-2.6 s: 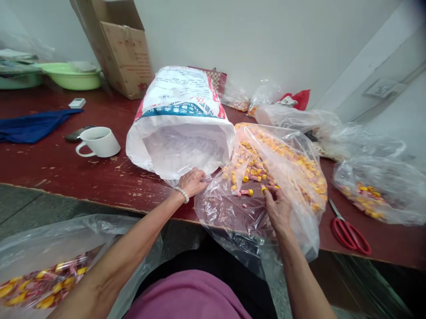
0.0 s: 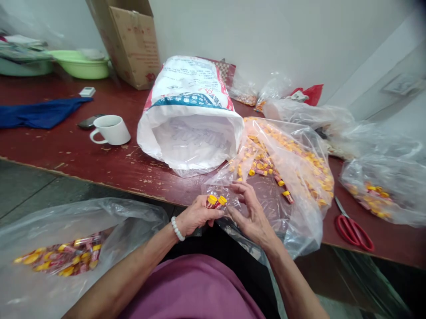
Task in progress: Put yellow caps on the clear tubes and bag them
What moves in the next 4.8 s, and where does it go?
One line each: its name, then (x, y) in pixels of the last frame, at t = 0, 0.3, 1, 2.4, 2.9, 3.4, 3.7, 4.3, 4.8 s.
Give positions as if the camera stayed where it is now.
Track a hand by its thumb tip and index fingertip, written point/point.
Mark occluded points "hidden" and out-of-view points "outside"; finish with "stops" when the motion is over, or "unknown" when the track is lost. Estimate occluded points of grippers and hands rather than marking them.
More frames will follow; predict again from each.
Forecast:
clear tube with yellow cap: (211, 201) (202, 204) (55, 247) hidden hidden hidden hidden hidden hidden
clear tube with yellow cap: (220, 203) (204, 206) hidden hidden hidden hidden hidden hidden hidden
clear tube with yellow cap: hidden hidden hidden (259, 179) (226, 197) (195, 194) (195, 175) (195, 150) (206, 190)
clear tube with yellow cap: hidden hidden hidden hidden (255, 180) (255, 180) (253, 179) (261, 189) (226, 192)
left hand: (227, 212)/(223, 211) (214, 218)/(216, 212) (73, 236)/(60, 238) (182, 181)/(183, 177) (221, 215)/(223, 206) (200, 184)/(201, 187) (181, 151)/(181, 154) (199, 155)/(200, 151) (218, 195)/(217, 197)
right hand: (228, 211)/(227, 189) (200, 228)/(204, 197) (207, 201)/(205, 188) (259, 182)/(258, 173) (223, 205)/(225, 199) (240, 192)/(245, 179) (254, 182)/(254, 177) (262, 182)/(260, 178) (228, 189)/(228, 183)

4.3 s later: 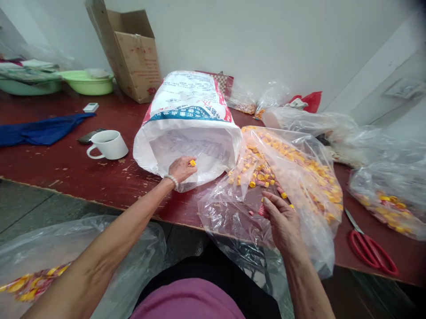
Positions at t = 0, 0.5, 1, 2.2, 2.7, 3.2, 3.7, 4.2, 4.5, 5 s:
clear tube with yellow cap: (192, 163) (201, 210) (202, 215) (113, 249) hidden hidden hidden hidden hidden hidden
clear tube with yellow cap: (262, 206) (222, 214) (217, 216) (119, 246) hidden hidden hidden hidden hidden hidden
clear tube with yellow cap: hidden hidden hidden hidden hidden hidden (264, 199) (267, 200) (257, 194) (227, 205)
left hand: (197, 168)/(198, 164) (215, 216)/(215, 217) (217, 226)/(217, 226) (127, 250)/(127, 249) (59, 254)/(55, 251) (181, 156)/(180, 157) (177, 153)/(180, 143) (189, 153)/(193, 153) (203, 177)/(206, 174) (219, 220)/(224, 210)
right hand: (263, 199)/(261, 193) (226, 209)/(225, 201) (216, 224)/(220, 212) (187, 245)/(196, 206) (254, 193)/(257, 187) (268, 188)/(268, 186) (265, 200)/(262, 195) (268, 201)/(264, 196) (258, 199)/(258, 191) (233, 209)/(229, 200)

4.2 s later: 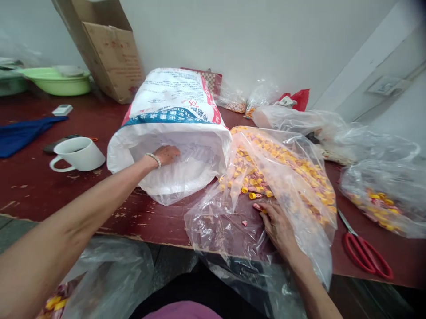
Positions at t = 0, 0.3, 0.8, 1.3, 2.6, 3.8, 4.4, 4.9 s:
clear tube with yellow cap: (259, 208) (248, 207) (213, 228) (208, 236) (208, 234) (205, 250) (178, 183) (189, 165)
clear tube with yellow cap: hidden hidden (276, 223) (276, 223) (276, 223) (216, 252) (187, 183) (195, 167)
clear tube with yellow cap: hidden hidden (287, 231) (287, 231) (287, 231) (287, 231) (283, 227) (281, 223)
left hand: (174, 160)/(179, 159) (188, 190)/(191, 184) (204, 247)/(211, 230) (214, 249)/(220, 242) (222, 245)/(222, 236) (225, 273)/(226, 268) (199, 190)/(198, 187) unknown
right hand: (261, 210)/(256, 203) (249, 213)/(248, 203) (220, 233)/(215, 222) (199, 259)/(205, 228) (241, 243)/(236, 238) (204, 278)/(217, 248) (274, 225)/(272, 211) unknown

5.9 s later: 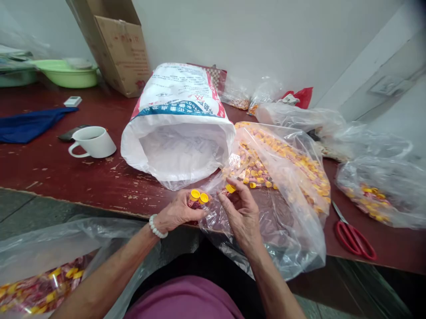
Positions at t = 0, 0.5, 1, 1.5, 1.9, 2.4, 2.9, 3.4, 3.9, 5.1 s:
clear tube with yellow cap: (194, 198) (196, 206) (125, 242) (123, 263) (50, 284) hidden hidden hidden hidden hidden
clear tube with yellow cap: (202, 201) (204, 212) (128, 243) (120, 267) (49, 284) hidden hidden hidden hidden hidden
clear tube with yellow cap: (228, 190) (213, 213) (142, 240) (102, 259) (70, 275) hidden hidden hidden hidden hidden
clear tube with yellow cap: hidden hidden hidden hidden hidden hidden hidden hidden (259, 192) (220, 215)
left hand: (210, 212)/(211, 203) (214, 224)/(214, 216) (150, 244)/(155, 225) (148, 276)/(146, 263) (86, 272)/(85, 273) (83, 259)/(85, 244) (175, 139)/(174, 133) (186, 139)/(183, 137) (189, 167)/(191, 160) (195, 211)/(194, 210)
right hand: (222, 196)/(228, 180) (202, 236)/(211, 204) (194, 237)/(206, 199) (137, 289)/(131, 252) (138, 279)/(138, 231) (163, 253)/(154, 228) (243, 223)/(241, 208) (266, 181)/(268, 178) (258, 196)/(258, 188) (223, 216)/(223, 206)

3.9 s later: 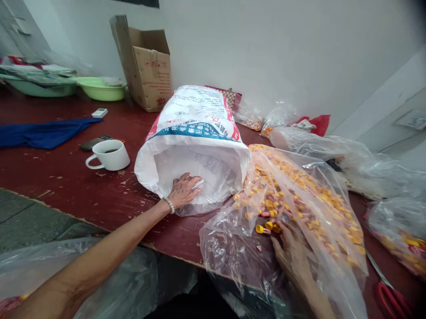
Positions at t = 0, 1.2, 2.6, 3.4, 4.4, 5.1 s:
clear tube with yellow cap: (276, 229) (235, 266) (221, 254) (205, 218) (218, 263) (203, 195)
clear tube with yellow cap: hidden hidden (270, 248) (263, 235) (239, 273) (213, 195)
left hand: (199, 190)/(202, 182) (206, 256)/(205, 254) (233, 275)/(231, 266) (219, 230)/(220, 218) (238, 277)/(238, 281) (218, 202)/(217, 197)
right hand: (275, 235)/(275, 223) (240, 269)/(239, 253) (220, 296)/(233, 250) (264, 238)/(259, 230) outside/(238, 238) (276, 233)/(275, 220)

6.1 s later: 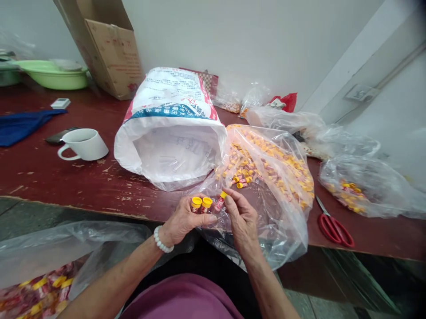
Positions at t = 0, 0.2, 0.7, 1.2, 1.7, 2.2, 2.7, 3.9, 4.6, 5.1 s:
clear tube with yellow cap: (196, 205) (193, 203) (181, 216) (10, 300) hidden hidden hidden hidden hidden hidden
clear tube with yellow cap: (206, 205) (203, 205) (189, 216) (25, 290) hidden hidden hidden hidden hidden hidden
clear tube with yellow cap: (221, 200) (215, 204) (196, 218) hidden hidden hidden hidden hidden hidden hidden
clear tube with yellow cap: hidden hidden hidden hidden (239, 183) (246, 192) (252, 193) hidden (190, 203) (194, 214)
clear tube with yellow cap: hidden hidden hidden hidden hidden (239, 194) (239, 194) (237, 194) (242, 191) (210, 211)
left hand: (218, 219)/(215, 210) (216, 217)/(215, 210) (204, 225)/(207, 212) (34, 290)/(28, 285) (134, 197)/(138, 189) (166, 173)/(171, 162) (158, 183)/(160, 180) unknown
right hand: (227, 198)/(222, 190) (209, 225)/(222, 189) (188, 245)/(197, 205) (236, 199)/(239, 191) (242, 186)/(239, 176) (248, 195)/(243, 191) (249, 194)/(250, 189) (238, 196)/(235, 192) (241, 188)/(239, 184) (208, 223)/(212, 208)

